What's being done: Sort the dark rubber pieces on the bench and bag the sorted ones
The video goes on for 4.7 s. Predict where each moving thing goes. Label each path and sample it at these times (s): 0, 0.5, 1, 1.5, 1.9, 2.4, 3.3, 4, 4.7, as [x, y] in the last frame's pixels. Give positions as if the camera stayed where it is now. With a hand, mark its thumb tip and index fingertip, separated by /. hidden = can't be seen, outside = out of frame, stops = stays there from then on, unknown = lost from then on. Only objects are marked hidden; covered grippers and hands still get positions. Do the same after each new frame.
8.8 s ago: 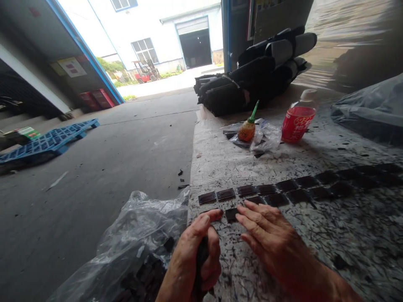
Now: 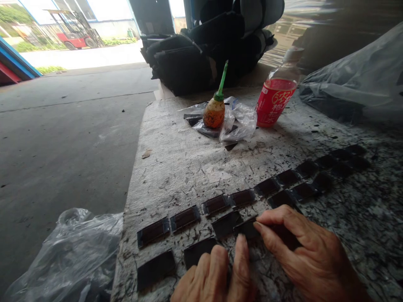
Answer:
dark rectangular rubber piece: [248, 227] [249, 228] [249, 229] [253, 229] [249, 232] [245, 237] [244, 241] [241, 245] [241, 247]
right hand: [263, 223]/[261, 227] [293, 236]/[276, 227] [273, 253]/[245, 233] [277, 248]/[246, 238] [271, 243]/[254, 238] [260, 235]/[249, 238] [261, 248]/[248, 251] [259, 241]/[251, 254] [250, 241]/[253, 252]

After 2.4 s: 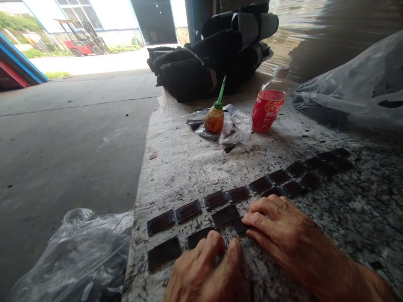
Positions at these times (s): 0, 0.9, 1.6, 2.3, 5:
left hand: [217, 261]/[238, 245] [220, 268]/[241, 242] [230, 275]/[239, 251] [233, 278]/[239, 254] [222, 258]/[237, 239]
right hand: [253, 223]/[244, 226] [253, 233]/[242, 237] [252, 228]/[245, 240] [244, 227]/[246, 237] [270, 239]/[249, 229]

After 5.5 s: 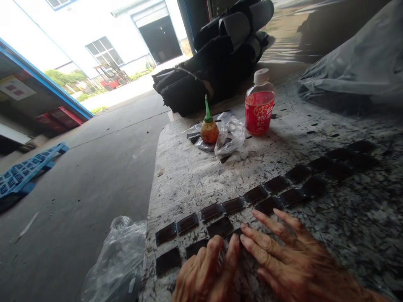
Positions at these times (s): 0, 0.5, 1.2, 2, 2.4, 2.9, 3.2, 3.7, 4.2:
stack of dark rubber pieces: hidden hidden outside [231, 288] [196, 270] hidden hidden hidden hidden
dark rectangular rubber piece: hidden hidden hidden [238, 279] [260, 241] [228, 208] [225, 207] [225, 207] [230, 205]
left hand: [218, 268]/[233, 241] [200, 247]/[210, 229] [196, 272]/[203, 245] [235, 278]/[240, 266] [211, 257]/[218, 257] [215, 245]/[226, 228] [221, 242]/[225, 217] [224, 239]/[225, 213] [226, 236]/[224, 211]
right hand: [257, 263]/[242, 245] [253, 266]/[244, 246] outside/[213, 261] [238, 277]/[236, 279] [243, 244]/[246, 248] [233, 205]/[236, 212] [231, 204]/[234, 212] [231, 203]/[233, 212] [237, 189]/[241, 192]

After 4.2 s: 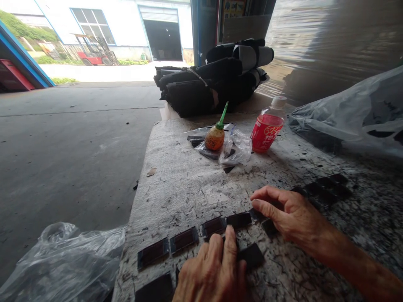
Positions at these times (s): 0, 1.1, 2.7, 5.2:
dark rectangular rubber piece: [239, 221] [232, 222] [230, 232] hidden
dark rectangular rubber piece: hidden hidden [243, 242] [212, 229]
left hand: [230, 259]/[230, 227] [232, 262]/[231, 229] outside/[251, 268] unknown
right hand: [250, 204]/[249, 207] [258, 236]/[234, 223] [246, 265]/[248, 263] [219, 222]/[219, 226]

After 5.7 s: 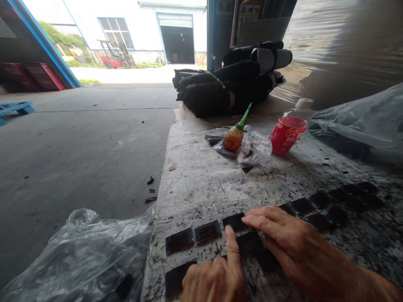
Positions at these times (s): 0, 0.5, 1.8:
right hand: [268, 228]/[242, 224] [248, 238]/[227, 225] [229, 248]/[232, 253]

